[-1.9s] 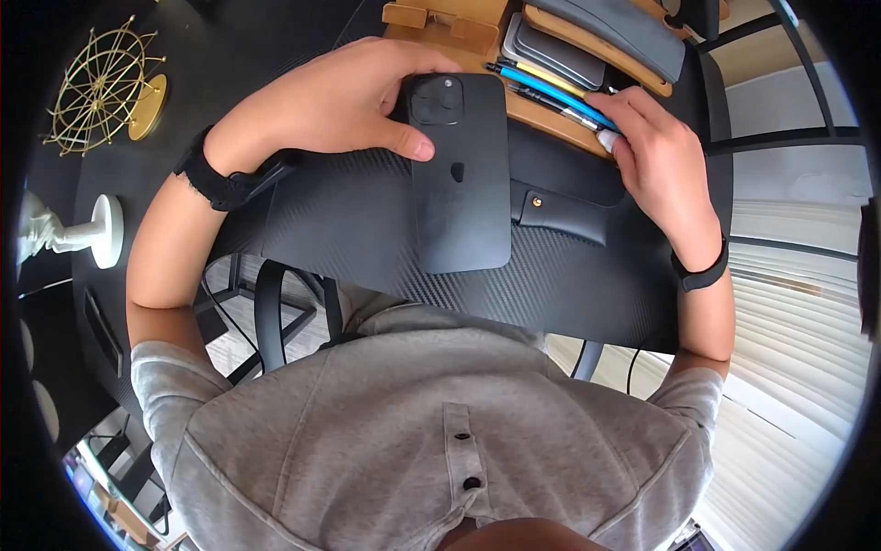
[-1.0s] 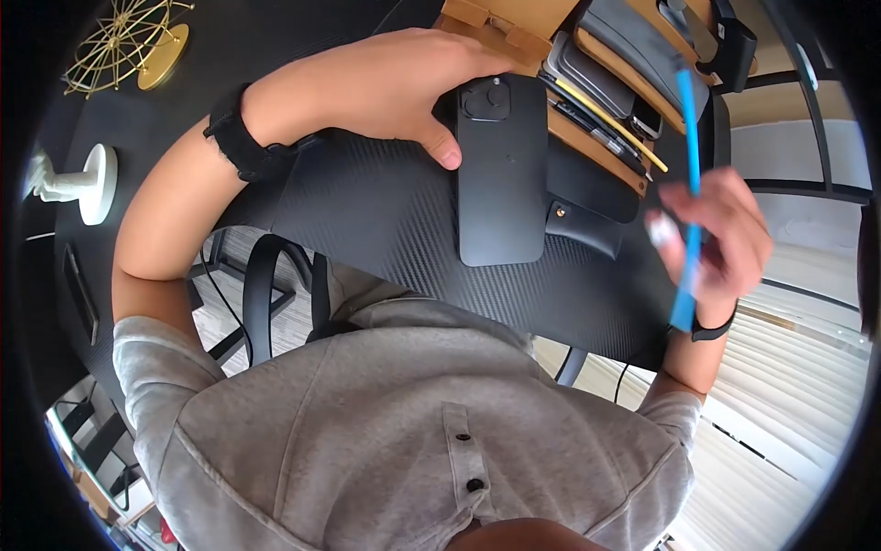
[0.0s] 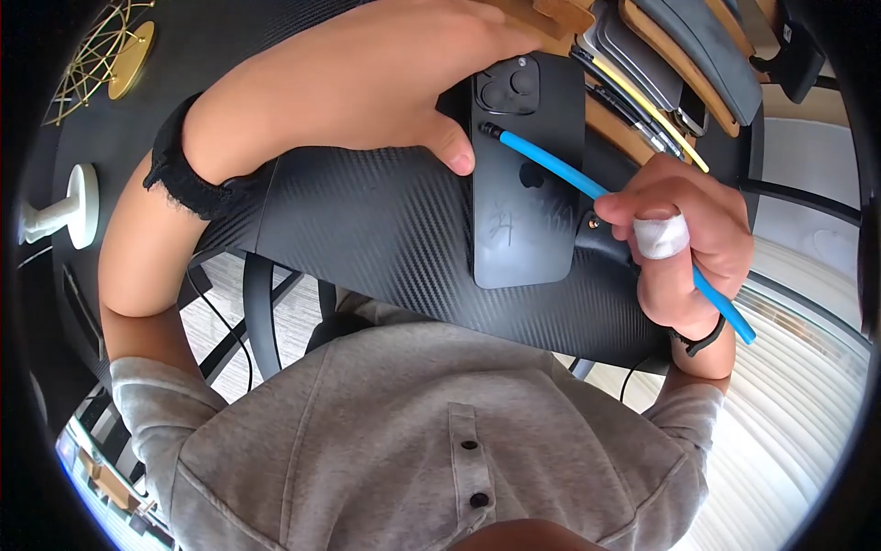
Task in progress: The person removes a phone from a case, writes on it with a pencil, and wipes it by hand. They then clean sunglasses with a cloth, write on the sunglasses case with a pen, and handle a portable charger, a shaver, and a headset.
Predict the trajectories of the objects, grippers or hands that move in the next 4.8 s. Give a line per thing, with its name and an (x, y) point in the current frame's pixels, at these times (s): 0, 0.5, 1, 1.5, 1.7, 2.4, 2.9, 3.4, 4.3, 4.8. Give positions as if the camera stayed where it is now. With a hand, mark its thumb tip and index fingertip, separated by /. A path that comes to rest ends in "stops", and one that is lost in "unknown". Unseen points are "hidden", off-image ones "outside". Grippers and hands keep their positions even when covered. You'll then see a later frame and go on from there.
blue pencil: (633, 215) (627, 233) (643, 232) (639, 236) (636, 222) (650, 250) (666, 227) (653, 231) (662, 239) (665, 226)
left hand: (468, 176)/(537, 37) (466, 167)/(524, 38) (468, 165)/(526, 37) (472, 180)/(537, 39) (468, 170)/(527, 37) (471, 182)/(534, 49) (473, 170)/(523, 46) stops
right hand: (647, 211)/(606, 208) (633, 224)/(603, 229) (658, 226)/(618, 233) (655, 225)/(613, 227) (654, 216)/(613, 217) (668, 235)/(627, 247) (709, 230)/(644, 221) (684, 226)/(632, 221) (689, 232)/(643, 235) (705, 218)/(643, 213)

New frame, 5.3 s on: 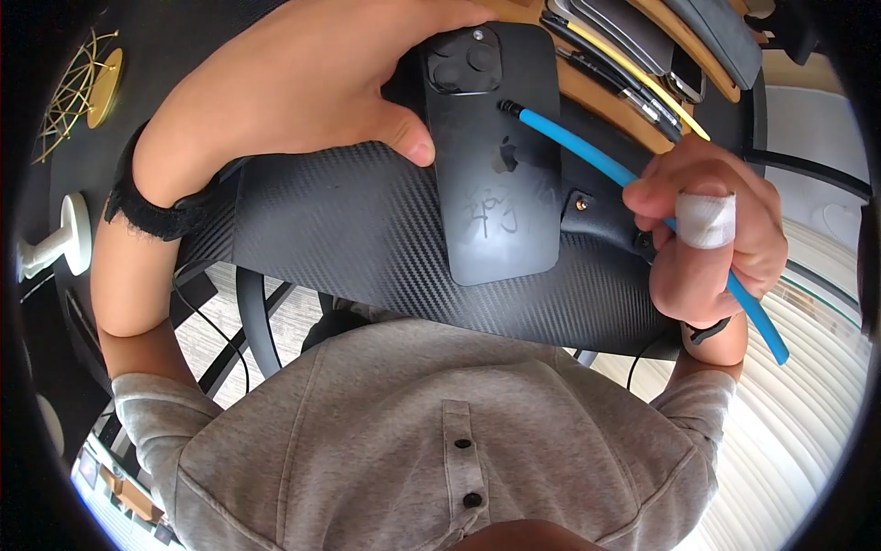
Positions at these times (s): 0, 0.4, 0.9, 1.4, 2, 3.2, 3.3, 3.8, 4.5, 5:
blue pencil: (662, 207) (667, 216) (654, 226) (659, 230) (676, 222) (680, 206) (678, 197) (679, 209) (685, 194) (685, 193)
left hand: (433, 165)/(477, 22) (438, 170)/(479, 26) (427, 173)/(488, 26) (443, 168)/(485, 24) (440, 171)/(483, 24) (439, 138)/(488, 15) (440, 141)/(492, 16) (456, 149)/(505, 10) unknown
right hand: (706, 193)/(638, 200) (673, 185)/(650, 209) (684, 199)/(636, 229) (688, 204)/(635, 235) (708, 212)/(666, 221) (728, 188)/(657, 199) (728, 177)/(656, 187) (723, 187)/(663, 205) (742, 177)/(671, 192) (736, 176)/(669, 187)

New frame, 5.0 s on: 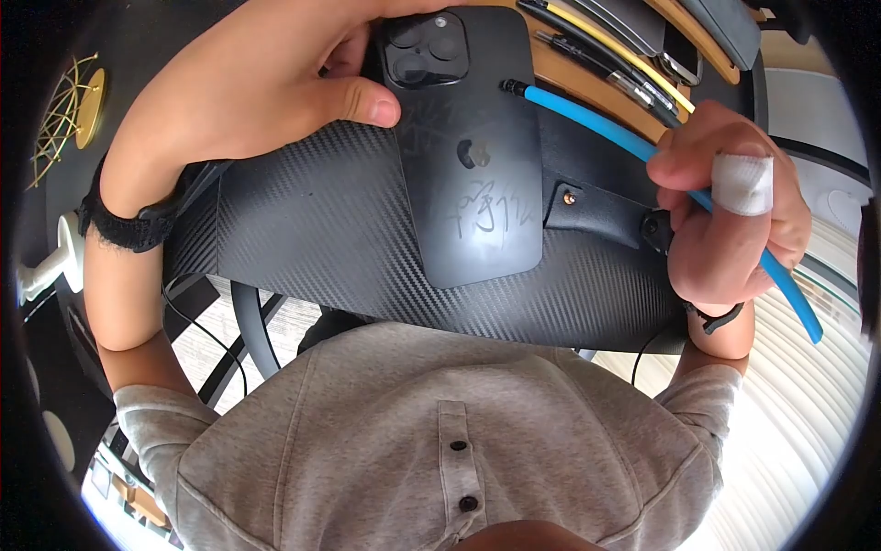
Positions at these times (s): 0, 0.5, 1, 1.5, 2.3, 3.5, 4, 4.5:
blue pencil: (684, 182) (685, 192) (719, 188) (685, 187) (687, 196) (693, 211) (766, 215) (661, 175)
left hand: (414, 139)/(458, 0) (419, 144)/(462, 3) (371, 140)/(438, 13) (376, 137)/(448, 11) (369, 132)/(444, 12) (366, 130)/(446, 12) (366, 133)/(443, 11) (372, 150)/(449, 16)
right hand: (742, 162)/(666, 176) (742, 168)/(668, 186) (791, 188)/(707, 204) (741, 171)/(666, 188) (713, 156)/(668, 205) (693, 181)/(670, 223) (840, 253)/(785, 253) (641, 202)/(656, 178)

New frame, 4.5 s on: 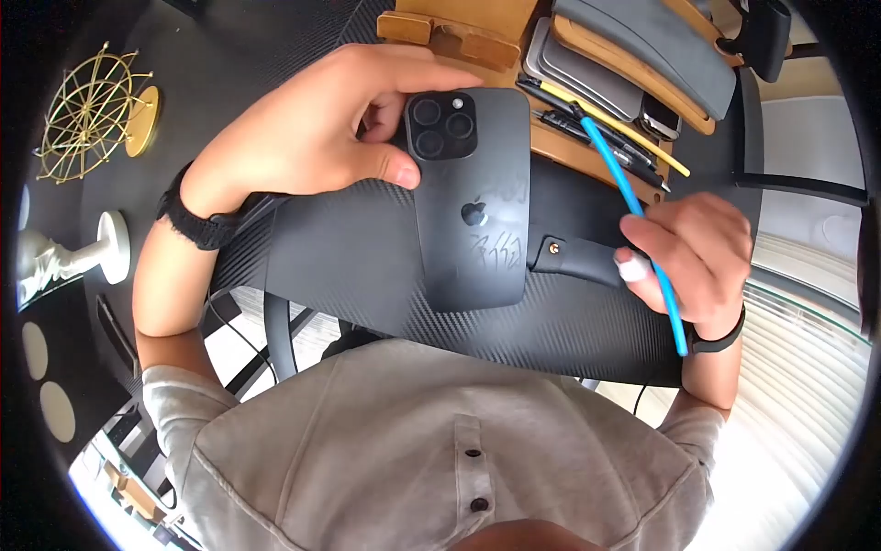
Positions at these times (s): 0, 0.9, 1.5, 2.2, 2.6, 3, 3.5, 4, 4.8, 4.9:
dark gray iPhone: (472, 204) (478, 204) (522, 161) (547, 127) (544, 128) (551, 131) (660, 227) (723, 305) (563, 262) (576, 245)
blue pencil: (639, 218) (607, 155) (607, 204) stops
black leather phone case: (556, 223) (556, 223) (556, 223) (556, 223) (556, 223) (556, 223) (556, 223) (556, 223) (510, 212) (523, 216)
left hand: (408, 196)/(470, 87) (425, 117)/(497, 57) (484, 27)/(554, 2) (529, 15)/(563, 1) (525, 18)/(551, 3) (521, 13)/(563, 1) (583, 70)/(632, 8) (497, 233)/(539, 156) (517, 133)/(517, 119) (522, 122)/(528, 110)
right hand: (623, 241)/(635, 220) (646, 207)/(627, 178) (629, 160)/(613, 117) (585, 167)/(571, 164) (585, 169)/(566, 159) (617, 167)/(581, 153) (617, 370)/(571, 203) (663, 446)/(611, 277) (581, 362)/(591, 278) (582, 350)/(599, 259)

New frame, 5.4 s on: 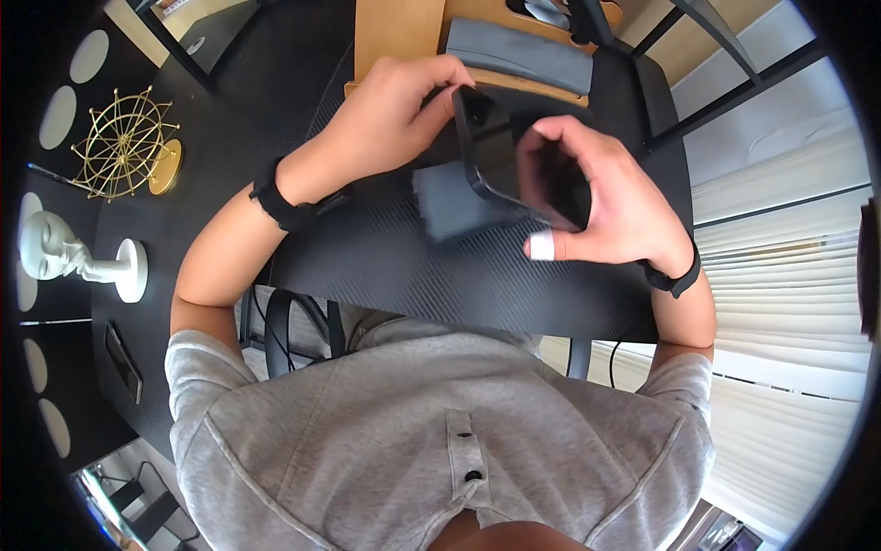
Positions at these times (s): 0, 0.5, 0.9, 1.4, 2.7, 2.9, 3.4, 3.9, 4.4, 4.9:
dark gray iPhone: (516, 154) (484, 197) (596, 145) (478, 140) (481, 170) (503, 163) (479, 178) (495, 189) (495, 167) (511, 144)
black leather phone case: (475, 200) (472, 176) (483, 174) (485, 219) (488, 213) (493, 215) (510, 257) (509, 246) (492, 204) (490, 177)
left hand: (448, 97)/(458, 92) (452, 135)/(468, 115) (434, 201)/(491, 121) (460, 236)/(502, 117) (446, 224)/(510, 126) (450, 230)/(509, 132) (445, 219)/(503, 150) (452, 165)/(462, 158) (472, 115)/(469, 111) (440, 96)/(441, 91)
right hand: (530, 248)/(531, 144) (511, 304)/(498, 201) (503, 273)/(535, 124) (493, 191)/(530, 105) (556, 171)/(552, 154) (586, 168)/(580, 150) (531, 193)/(523, 184) (552, 184)/(534, 174) (541, 160)/(530, 144) (565, 120)/(573, 84)

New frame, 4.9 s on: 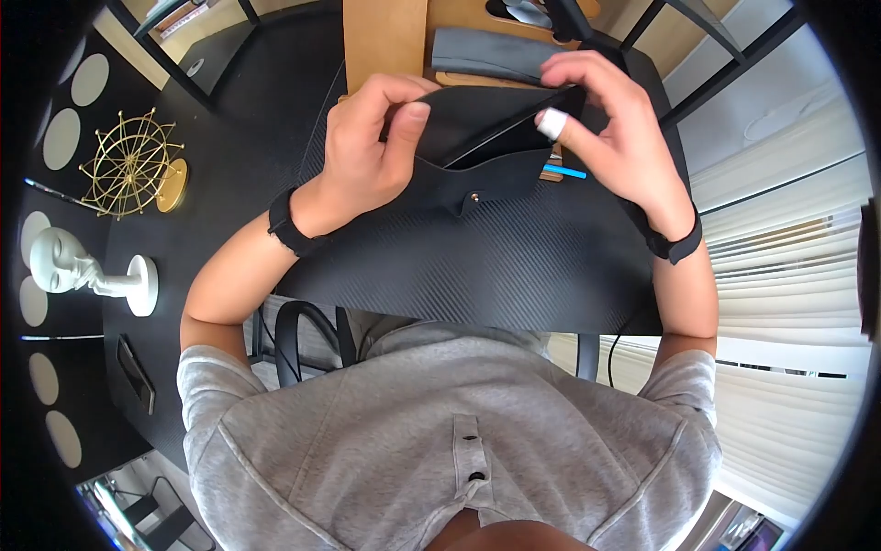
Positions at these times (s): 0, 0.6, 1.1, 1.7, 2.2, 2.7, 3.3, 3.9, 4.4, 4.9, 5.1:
dark gray iPhone: (496, 143) (492, 136) (496, 143) (490, 129) (492, 64) (498, 75) (492, 98) (481, 116) (468, 154) hidden hidden
black leather phone case: (475, 175) (481, 172) (486, 188) (483, 170) (483, 111) (478, 113) (481, 133) (476, 138) (467, 188) (466, 194) (475, 161)
left hand: (423, 102)/(424, 98) (412, 102)/(412, 100) (445, 143)/(435, 116) (453, 164)/(455, 97) (444, 115)/(435, 64) (437, 95)/(441, 67) (433, 76)/(432, 96) (426, 71)/(438, 81) (436, 175)/(457, 138) (446, 185)/(446, 166) (441, 147)/(446, 124)
right hand: (545, 115)/(551, 79) (561, 99)/(550, 85) (560, 114)/(548, 109) (554, 115)/(543, 110) (595, 76)/(536, 77) (585, 83)/(530, 83) (574, 67)/(529, 78) (549, 109)/(527, 106) (527, 158)/(496, 139) (533, 170)/(487, 156) (544, 151)/(520, 90)

